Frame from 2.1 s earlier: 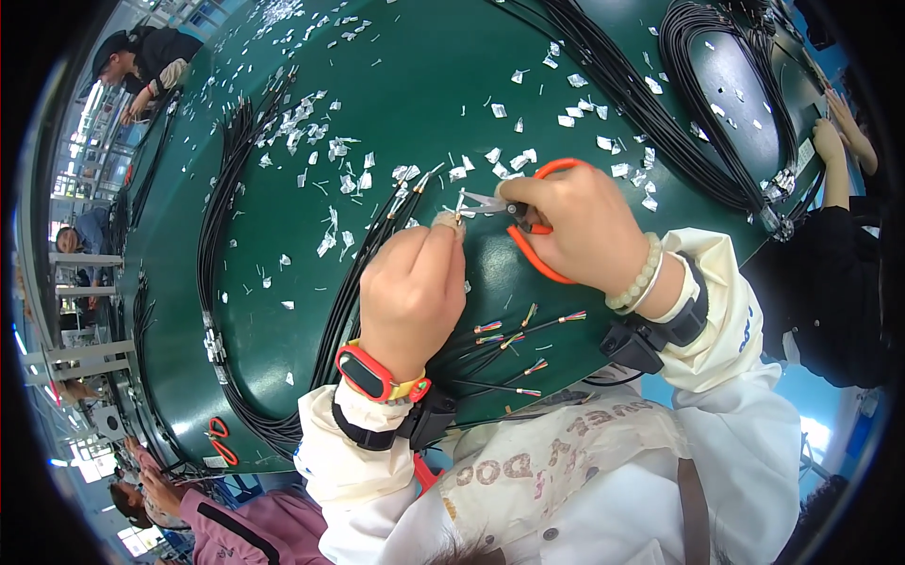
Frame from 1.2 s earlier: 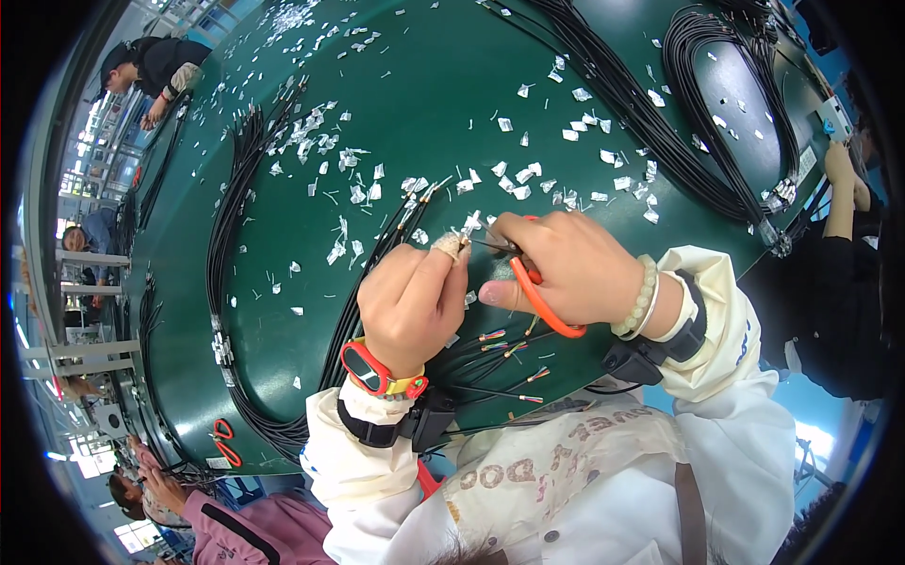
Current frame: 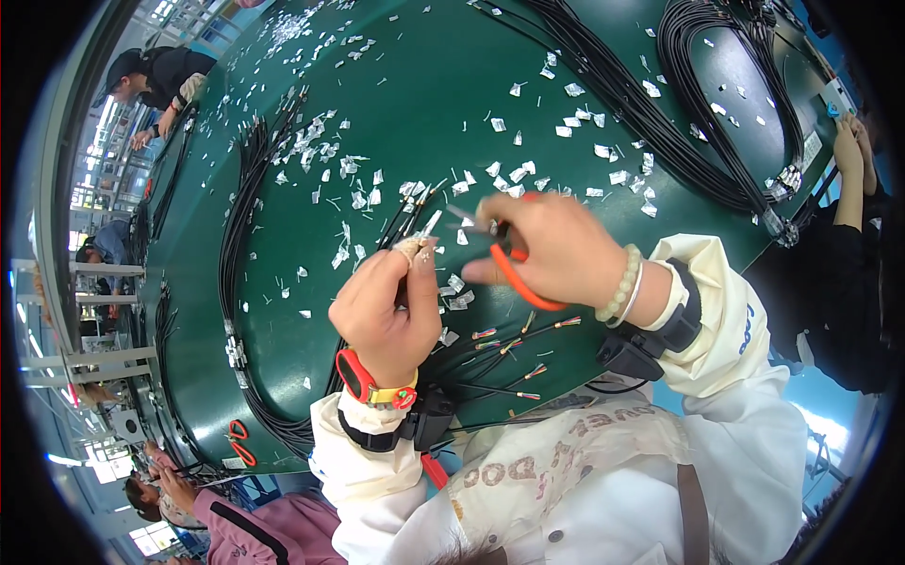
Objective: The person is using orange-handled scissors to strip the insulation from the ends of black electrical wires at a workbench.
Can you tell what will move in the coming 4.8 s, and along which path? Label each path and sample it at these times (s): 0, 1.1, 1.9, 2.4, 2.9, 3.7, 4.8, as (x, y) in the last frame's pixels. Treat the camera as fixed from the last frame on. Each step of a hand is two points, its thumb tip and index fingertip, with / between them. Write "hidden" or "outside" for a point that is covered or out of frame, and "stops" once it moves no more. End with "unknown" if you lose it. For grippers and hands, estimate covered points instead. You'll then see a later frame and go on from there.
orange-handled scissors: (502, 251) (516, 226) (544, 216) (568, 226) (575, 217) (577, 205) (531, 248)
black multi-core cable: (423, 237) (454, 228) (473, 246) (481, 272) (503, 266) (497, 249) (459, 249)
left hand: (427, 248)/(425, 255) (444, 242)/(447, 235) (469, 247)/(489, 265) (462, 265)/(478, 312) (493, 275)/(485, 280) (486, 260)/(478, 250) (449, 265)/(439, 277)
right hand: (475, 279)/(492, 232) (522, 229)/(503, 205) (487, 254)/(525, 216) (501, 275)/(547, 231) (506, 268)/(546, 228) (520, 243)/(557, 200) (514, 290)/(533, 224)

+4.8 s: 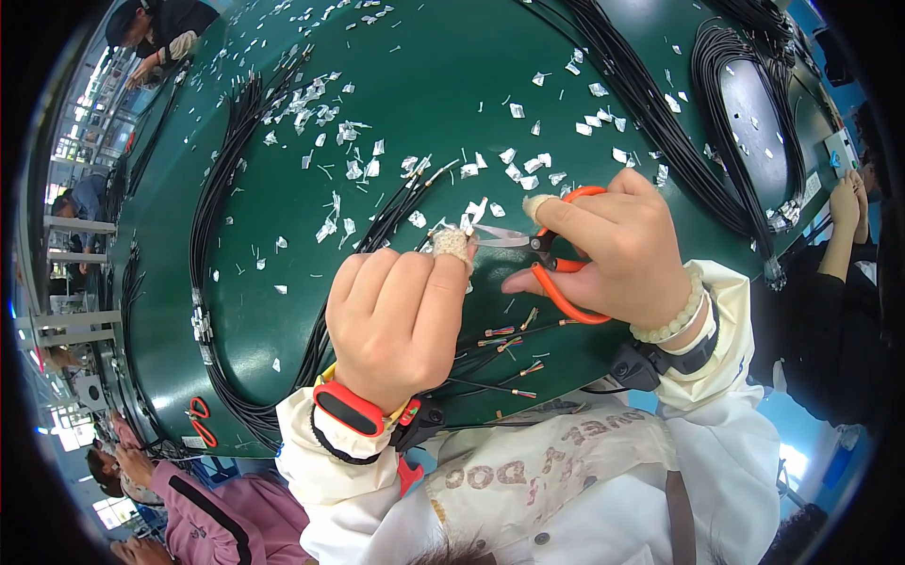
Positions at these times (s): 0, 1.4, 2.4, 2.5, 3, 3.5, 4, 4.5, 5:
orange-handled scissors: (543, 246) (620, 320) (635, 367) (624, 384) (613, 392) (606, 398) (619, 429) (578, 392) (585, 370)
black multi-core cable: (468, 237) (524, 341) (536, 404) (536, 410) (535, 416) (533, 410) (537, 447) (499, 399) (503, 411)
left hand: (454, 253)/(445, 266) (502, 352)/(496, 345) (503, 402)/(501, 404) (504, 408)/(502, 408) (507, 423)/(508, 418) (503, 420)/(505, 411) (494, 442)/(503, 442) (484, 409)/(474, 414) (491, 419)/(479, 410)
right hand: (518, 288)/(549, 221) (618, 324)/(620, 249) (634, 388)/(641, 321) (639, 381)/(639, 331) (662, 368)/(637, 347) (653, 366)/(650, 339) (606, 474)/(650, 411) (562, 439)/(599, 376) (604, 361)/(608, 327)

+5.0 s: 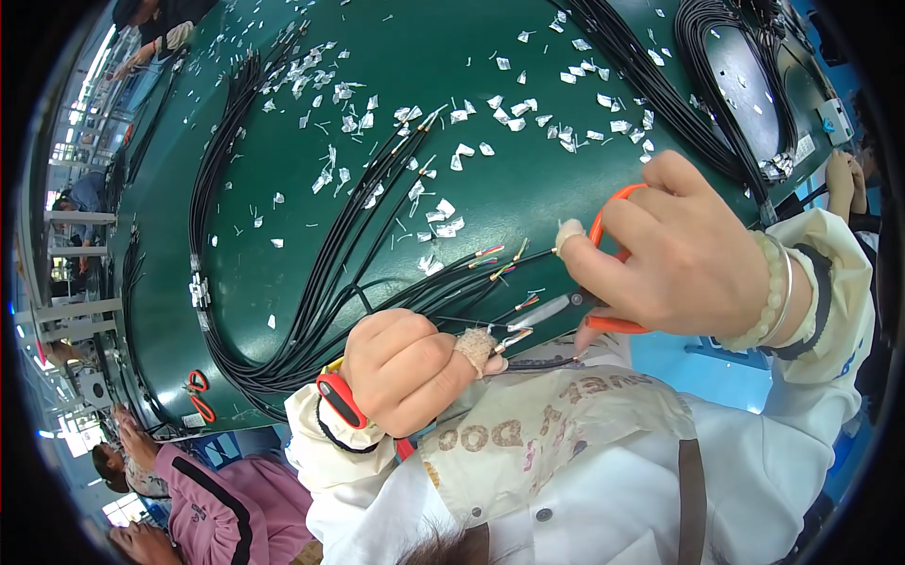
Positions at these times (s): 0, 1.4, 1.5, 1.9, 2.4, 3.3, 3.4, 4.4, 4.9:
orange-handled scissors: (583, 301) (575, 312) (577, 312) (576, 313) (585, 315) (576, 250) (590, 236) (515, 196) (510, 190)
black multi-core cable: (499, 347) (501, 348) (501, 348) (501, 348) (511, 319) (491, 358) (492, 363) (477, 266) (477, 255)
left hand: (488, 358)/(473, 344) (492, 356)/(472, 341) (491, 356)/(473, 340) (490, 357)/(472, 342) (472, 346)/(478, 335) (474, 354)/(464, 349) (472, 353)/(465, 346) (430, 298)/(430, 295) (466, 278)/(455, 269)
right hand: (602, 292)/(602, 253) (628, 268)/(576, 227) (629, 269)/(578, 228) (631, 276)/(580, 233) (591, 350)/(604, 291) (567, 223)/(556, 301) (588, 235)/(557, 271) (487, 259)/(479, 202) (485, 241)/(481, 183)

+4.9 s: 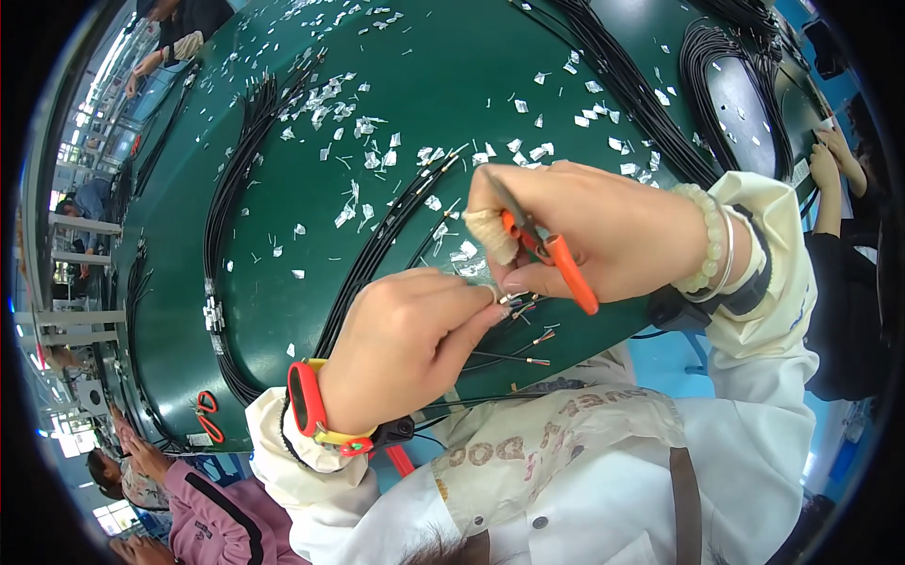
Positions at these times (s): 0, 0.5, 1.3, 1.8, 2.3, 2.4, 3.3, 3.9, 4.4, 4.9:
orange-handled scissors: (537, 242) (576, 306) (541, 331) (513, 321) (597, 283) (590, 280) (570, 301) (603, 309) (595, 308) (595, 330)
black multi-core cable: (505, 298) (485, 318) (489, 320) (479, 308) (477, 320) (479, 320) (482, 299) (507, 334) (508, 335) (481, 331)
left hand: (491, 317)/(482, 310) (476, 327)/(465, 321) (473, 329)/(466, 326) (469, 323)/(462, 319) (466, 328)/(461, 322) (467, 331)/(461, 322) (476, 315)/(470, 311) (492, 343)/(486, 328) (493, 348)/(488, 330) (472, 336)/(462, 329)
right hand: (513, 286)/(513, 235) (559, 420)/(560, 238) (529, 440)/(526, 291) (519, 426)/(523, 296) (611, 260)/(583, 162) (604, 261)/(571, 179) (569, 378)/(549, 277) (618, 285)/(579, 216) (674, 299)/(614, 232) (620, 335)/(624, 271)

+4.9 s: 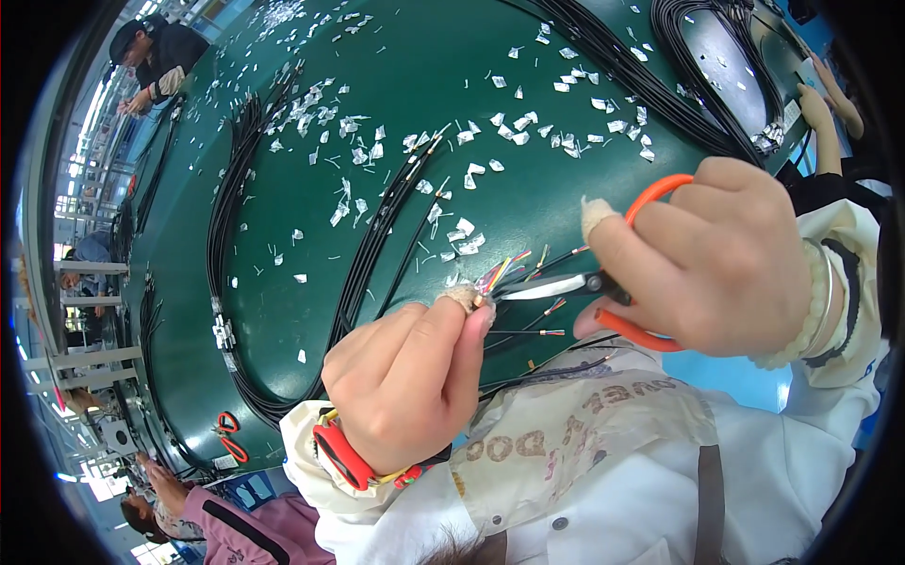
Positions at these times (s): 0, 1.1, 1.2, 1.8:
orange-handled scissors: (601, 284) (581, 283) (581, 284) (607, 321)
black multi-core cable: (481, 298) (481, 307) (483, 307) (517, 311)
left hand: (472, 306)/(460, 298) (476, 313)/(455, 301) (477, 313)/(455, 300) (502, 324)/(481, 309)
right hand: (629, 287)/(621, 215) (663, 257)/(614, 197) (660, 255)/(611, 195) (642, 406)/(609, 320)

